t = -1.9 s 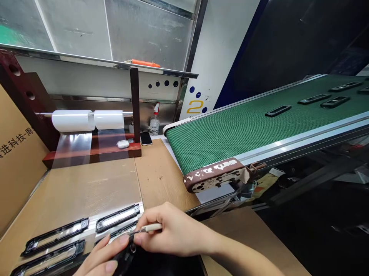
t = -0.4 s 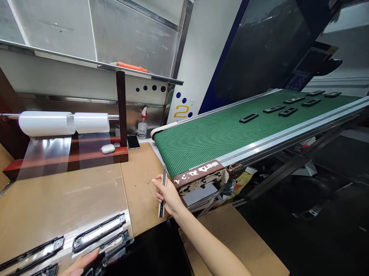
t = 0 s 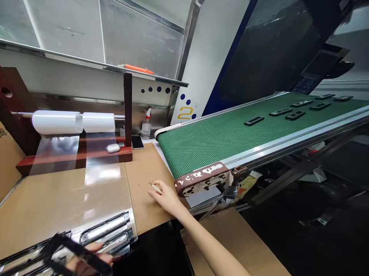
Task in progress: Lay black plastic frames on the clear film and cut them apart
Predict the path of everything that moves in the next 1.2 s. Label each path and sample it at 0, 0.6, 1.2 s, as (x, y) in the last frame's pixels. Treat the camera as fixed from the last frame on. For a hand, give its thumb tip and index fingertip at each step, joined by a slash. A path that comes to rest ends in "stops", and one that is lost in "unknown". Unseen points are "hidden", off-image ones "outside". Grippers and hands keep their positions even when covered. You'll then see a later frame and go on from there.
black plastic frame: hidden (104, 255) (114, 203)
right hand: (151, 189)/(152, 189) (128, 233)/(123, 221) (131, 204)/(129, 194)

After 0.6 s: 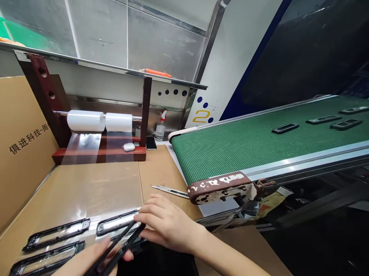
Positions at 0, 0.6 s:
black plastic frame: (118, 247) (128, 199)
left hand: (106, 221)/(125, 240) (104, 182)/(109, 188)
right hand: (141, 231)/(136, 218) (143, 203)/(142, 192)

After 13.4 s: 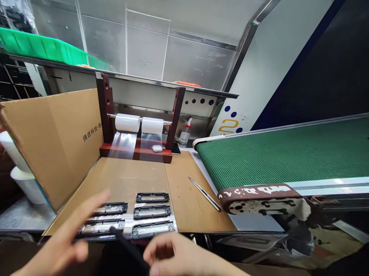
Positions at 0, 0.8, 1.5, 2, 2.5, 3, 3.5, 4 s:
silver utility knife: (205, 194) (205, 194) (205, 194) (204, 190) (178, 200) (156, 208) (157, 210) (181, 211)
black plastic frame: (129, 251) (112, 192) stops
left hand: (87, 237)/(103, 195) (99, 169)/(108, 175) unknown
right hand: (146, 275)/(150, 266) (123, 197)/(121, 188) (202, 199)/(200, 187) (205, 199)/(200, 191) (184, 208)/(177, 204) (158, 218)/(151, 213) (163, 216)/(155, 213) (191, 215)/(183, 212)

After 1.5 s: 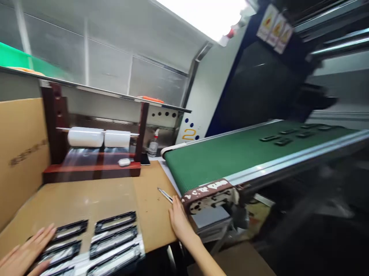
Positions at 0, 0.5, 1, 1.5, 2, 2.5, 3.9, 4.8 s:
silver utility knife: (167, 196) (168, 200) (139, 219) (116, 235) (117, 237) (144, 229) (121, 219) (146, 210)
right hand: (170, 208)/(167, 196) (172, 207)/(168, 201) (150, 224)/(143, 222) (122, 246)/(114, 243) (129, 241)/(120, 241) (158, 229)/(151, 228) (133, 221)/(126, 220) (159, 208)/(154, 208)

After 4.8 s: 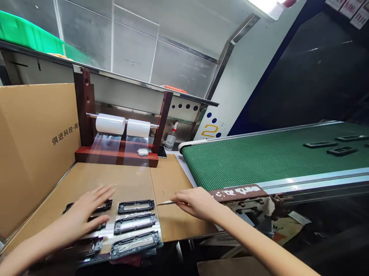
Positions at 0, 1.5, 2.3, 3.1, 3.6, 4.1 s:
silver utility knife: (169, 202) (82, 210) (97, 209) (108, 211) (88, 220) hidden
left hand: (107, 212)/(112, 190) (57, 221)/(68, 204) (56, 222)/(69, 203) (56, 222)/(68, 204) (42, 250)/(62, 217) (42, 251)/(61, 218)
right hand: (178, 201)/(173, 200) (96, 211)/(87, 208) (112, 209)/(103, 207) (124, 208)/(116, 206) (112, 219)/(101, 216) (79, 233)/(68, 229)

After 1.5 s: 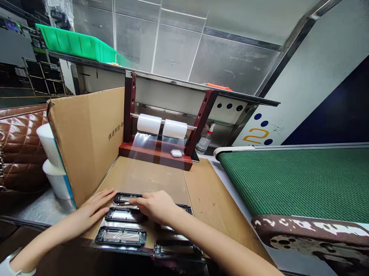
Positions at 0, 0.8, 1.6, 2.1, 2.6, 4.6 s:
silver utility knife: (130, 203) (142, 206) (152, 210) (139, 215) hidden (245, 241)
left hand: (109, 206)/(115, 192) (108, 206)/(116, 192) (107, 206)/(115, 192) (100, 228)/(113, 204) (100, 229)/(111, 204) outside/(93, 270)
right hand: (138, 205)/(130, 201) (152, 207)/(144, 203) (163, 210)/(155, 205) (155, 219)/(145, 212) (127, 224)/(118, 217) (143, 244)/(137, 228)

